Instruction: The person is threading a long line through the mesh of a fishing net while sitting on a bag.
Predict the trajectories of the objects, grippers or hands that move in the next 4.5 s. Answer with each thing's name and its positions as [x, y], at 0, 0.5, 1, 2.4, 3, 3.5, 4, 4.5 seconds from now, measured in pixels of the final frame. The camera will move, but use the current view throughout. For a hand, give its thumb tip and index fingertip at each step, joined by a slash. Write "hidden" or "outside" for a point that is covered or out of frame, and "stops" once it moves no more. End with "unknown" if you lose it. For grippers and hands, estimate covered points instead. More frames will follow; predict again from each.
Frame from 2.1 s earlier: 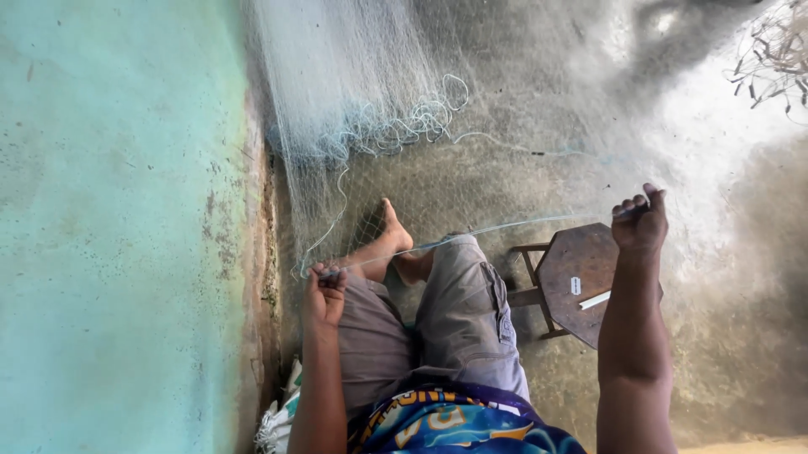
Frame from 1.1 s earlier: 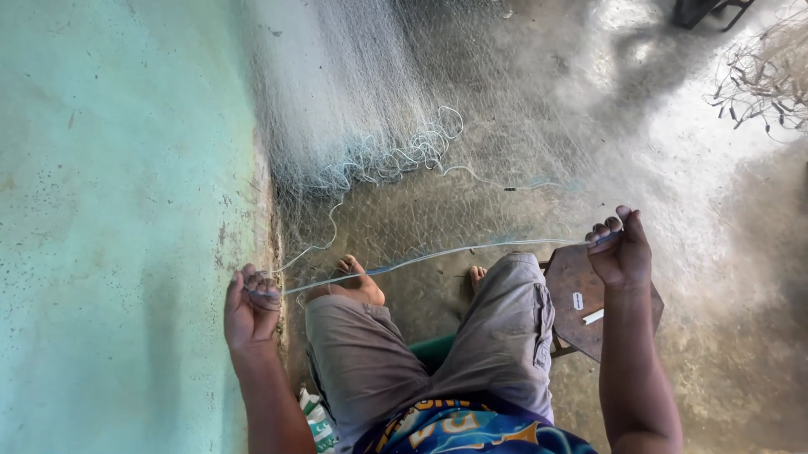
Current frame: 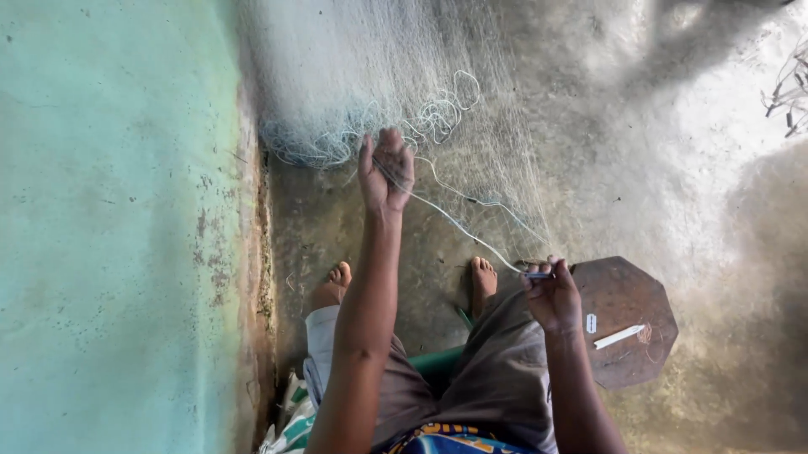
white fishing net with blue weighted line: [398, 113] [397, 106] [394, 181] [361, 68] [383, 121] [384, 126] [390, 114] [384, 120]
left hand: [364, 140]/[386, 131] [391, 169]/[401, 163] [330, 182]/[341, 177] [316, 212]/[313, 202] [285, 265]/[294, 257] [322, 231]/[317, 215] [327, 154]/[334, 172] [308, 168]/[312, 175]
right hand: [566, 258]/[554, 256] [566, 196]/[562, 200] [465, 202]/[461, 206] [490, 128]/[474, 124] [523, 274]/[518, 279] [537, 241]/[537, 229] [401, 247]/[400, 219] [367, 264]/[364, 238]

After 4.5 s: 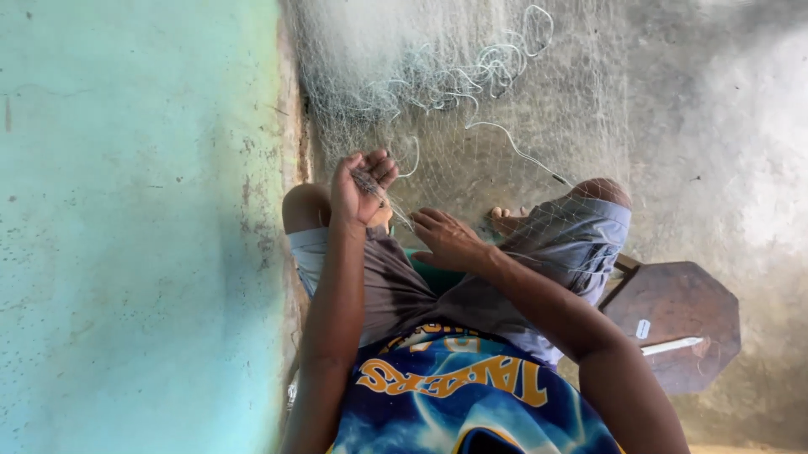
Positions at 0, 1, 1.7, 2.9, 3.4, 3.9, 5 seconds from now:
white fishing net with blue weighted line: [448, 101] [413, 122] [390, 157] [446, 135] [436, 124] [438, 101] [427, 69]
left hand: [360, 155]/[363, 164] [344, 173]/[344, 174] [318, 190]/[313, 186] [358, 164]/[347, 166] [353, 163]/[344, 163] [372, 160]/[358, 160] [279, 170]/[271, 169]
right hand: [414, 259]/[413, 229] [510, 173]/[537, 144] [505, 198]/[543, 170] [515, 209]/[552, 177] [473, 197]/[497, 150] [488, 185]/[518, 134] [388, 196]/[391, 140]

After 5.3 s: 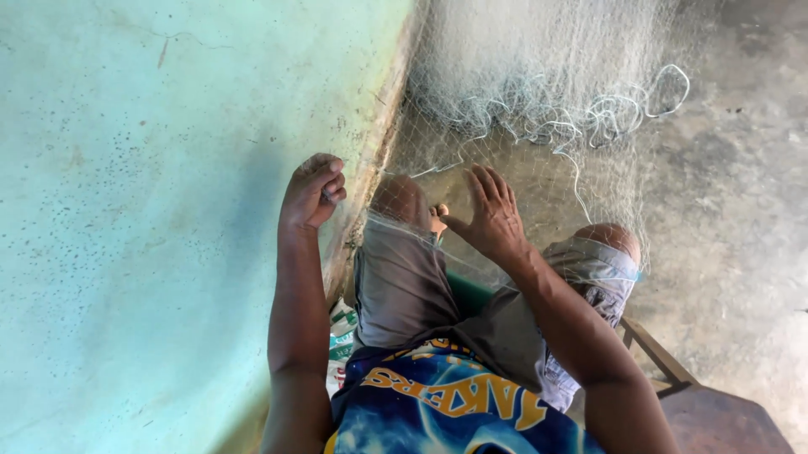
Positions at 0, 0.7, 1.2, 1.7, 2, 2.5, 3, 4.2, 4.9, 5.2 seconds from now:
white fishing net with blue weighted line: [524, 120] [519, 140] [498, 144] [522, 125] [531, 106] [517, 81] [543, 81] [568, 109] [600, 111] [598, 117]
left hand: [342, 164]/[337, 166] [362, 180]/[366, 185] [382, 204]/[381, 208] [409, 166]/[395, 189] [437, 158]/[444, 161] [452, 143]/[459, 144] [480, 141]/[483, 142] [505, 136]/[510, 136] [474, 136]/[477, 135] [479, 144]/[482, 144]
right hand: [443, 223]/[467, 172] [470, 229]/[502, 182] [483, 232]/[514, 191] [510, 220]/[544, 185] [609, 181]/[638, 149] [786, 137]/[781, 139] outside outside outside outside

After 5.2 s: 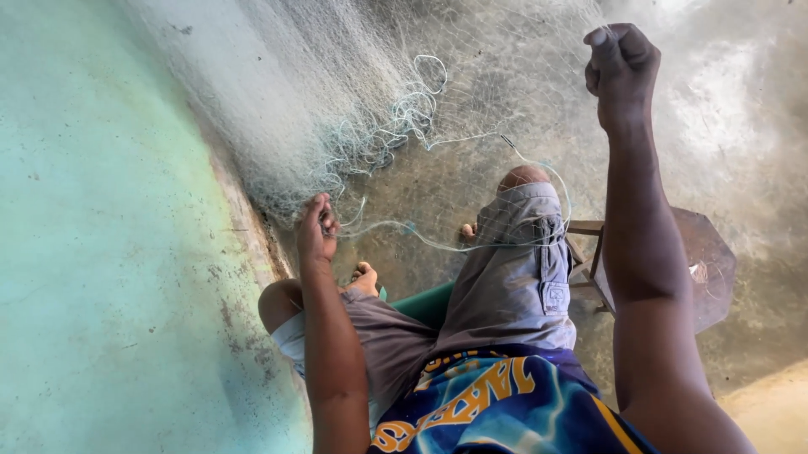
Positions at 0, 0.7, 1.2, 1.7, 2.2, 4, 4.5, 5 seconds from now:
white fishing net with blue weighted line: [366, 120] [374, 130] [376, 135] [363, 148] [352, 155] [361, 142] [359, 161] [356, 196]
left hand: [321, 197]/[325, 196] [334, 208]/[333, 203] [323, 214]/[324, 210] [329, 215]/[331, 211] [332, 218]/[335, 210] [365, 229]/[358, 209] [314, 271]/[324, 247] [395, 345]/[418, 308]
right hand: [596, 27]/[592, 49] [590, 35]/[587, 57] [589, 47]/[584, 66] [609, 21]/[633, 65] [604, 25]/[601, 43] unknown

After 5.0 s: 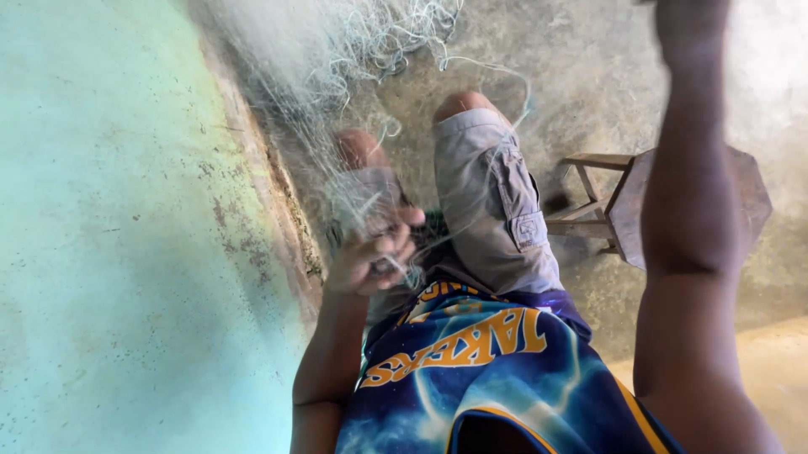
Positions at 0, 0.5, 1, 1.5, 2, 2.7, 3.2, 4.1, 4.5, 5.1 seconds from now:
white fishing net with blue weighted line: [353, 76] [378, 150] [392, 148] [367, 124] [316, 86] [356, 39] [349, 33] [317, 125] [324, 125] [332, 111]
left hand: [385, 249]/[415, 215] [351, 279]/[383, 270] [361, 234]/[356, 226] [305, 266]/[311, 257] [199, 302]/[201, 311] [349, 193]/[363, 199] [372, 179]/[385, 182] [240, 308]/[236, 307] [285, 345]/[276, 343] [265, 311]/[267, 308]
right hand: [584, 20]/[595, 5] [484, 187]/[449, 199] [492, 206]/[479, 208] [472, 175]/[466, 183] [585, 62]/[577, 69] outside outside outside outside outside

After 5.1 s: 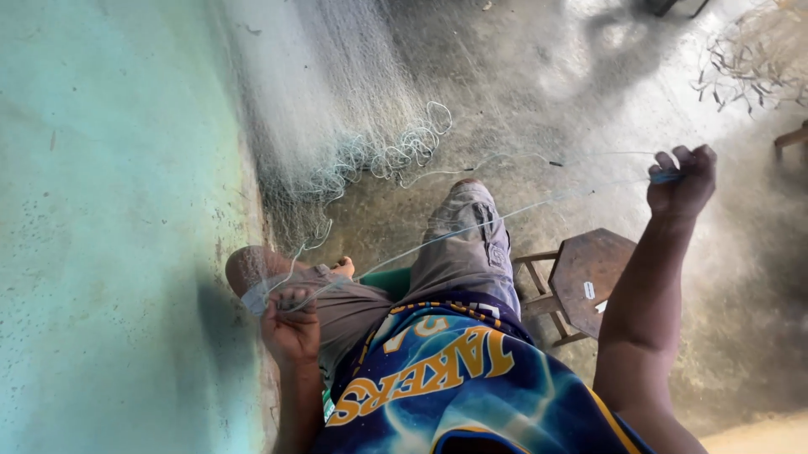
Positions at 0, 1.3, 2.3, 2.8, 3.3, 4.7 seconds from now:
white fishing net with blue weighted line: [372, 139] [370, 146] [383, 142] [391, 142] [392, 152] [360, 134]
left hand: [272, 303]/[277, 296] [288, 298]/[292, 295] [209, 312]/[208, 310] [138, 342]/[138, 334] [130, 344]/[130, 334] [350, 275]/[356, 265]
right hand: [701, 145]/[701, 162] [724, 146]/[718, 146] [656, 178]/[654, 179] [625, 189]/[625, 190] [608, 200]/[608, 201] [719, 202]/[720, 188]

